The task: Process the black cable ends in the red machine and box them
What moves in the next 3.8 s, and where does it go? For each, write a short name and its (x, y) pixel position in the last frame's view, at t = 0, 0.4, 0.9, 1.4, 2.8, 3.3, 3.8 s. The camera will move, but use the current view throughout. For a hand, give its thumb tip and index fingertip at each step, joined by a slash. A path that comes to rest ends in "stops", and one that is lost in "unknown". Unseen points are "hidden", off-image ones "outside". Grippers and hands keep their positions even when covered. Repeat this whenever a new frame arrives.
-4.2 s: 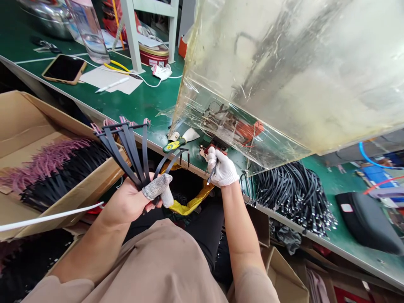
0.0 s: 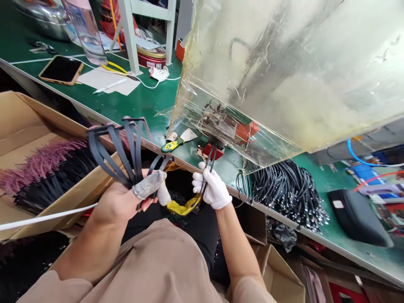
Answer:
bundle of black cables with pink wire ends: hidden (123, 154) (118, 158) (152, 184) (144, 176) (170, 168) (183, 144)
pair of black cables: hidden (156, 159) (156, 161) (175, 189) hidden hidden hidden
pair of black cables: (207, 173) (206, 166) (207, 164) (201, 159) (201, 159) (201, 159) (205, 160)
right hand: (204, 171)/(201, 168) (209, 147)/(209, 145) (211, 147)/(207, 142) (195, 175)/(178, 190) (250, 187)/(248, 186) unknown

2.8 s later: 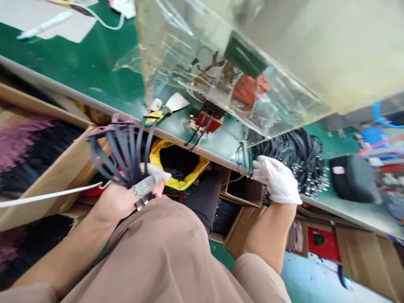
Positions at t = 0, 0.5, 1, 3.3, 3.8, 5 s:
bundle of black cables with pink wire ends: (125, 157) (154, 145) (172, 111) outside (41, 120) (159, 173)
pair of black cables: (199, 132) (199, 132) (205, 132) (115, 129) (135, 132) (176, 167)
pair of black cables: hidden hidden (334, 156) (206, 158) (208, 142) (209, 135)
left hand: (167, 177)/(168, 173) (189, 166)/(182, 172) (206, 132)/(191, 137) (82, 149)/(93, 163) (112, 157)/(116, 152) (174, 190)/(167, 202)

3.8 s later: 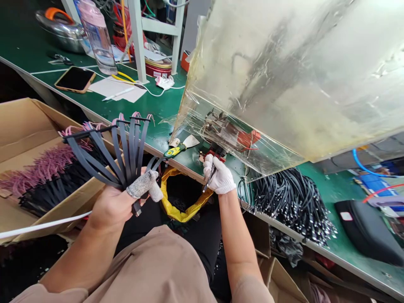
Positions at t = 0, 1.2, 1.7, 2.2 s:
bundle of black cables with pink wire ends: (120, 157) (163, 200) (167, 208) (147, 194)
pair of black cables: (155, 163) (176, 197) hidden hidden
left hand: (151, 181)/(147, 178) (176, 218)/(166, 233) (177, 225)/(166, 245) (160, 215)/(157, 217)
right hand: (211, 156)/(211, 156) (191, 180)/(184, 182) unknown

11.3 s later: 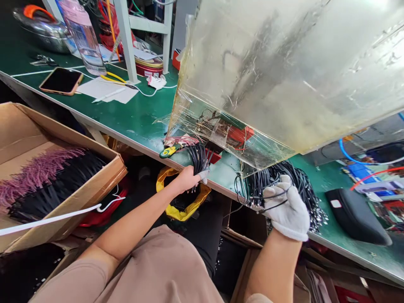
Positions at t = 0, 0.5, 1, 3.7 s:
bundle of black cables with pink wire ends: (197, 157) (179, 159) (138, 165) (155, 186)
pair of black cables: (273, 199) (216, 186) (205, 178) hidden
right hand: (291, 187)/(287, 179) (213, 194)/(207, 191) (207, 161)/(205, 163) (195, 200)/(195, 197)

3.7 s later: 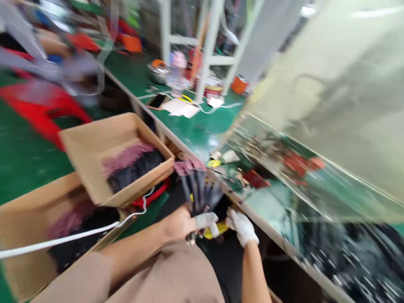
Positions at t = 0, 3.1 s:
right hand: (227, 220)/(228, 217) (237, 214)/(233, 207)

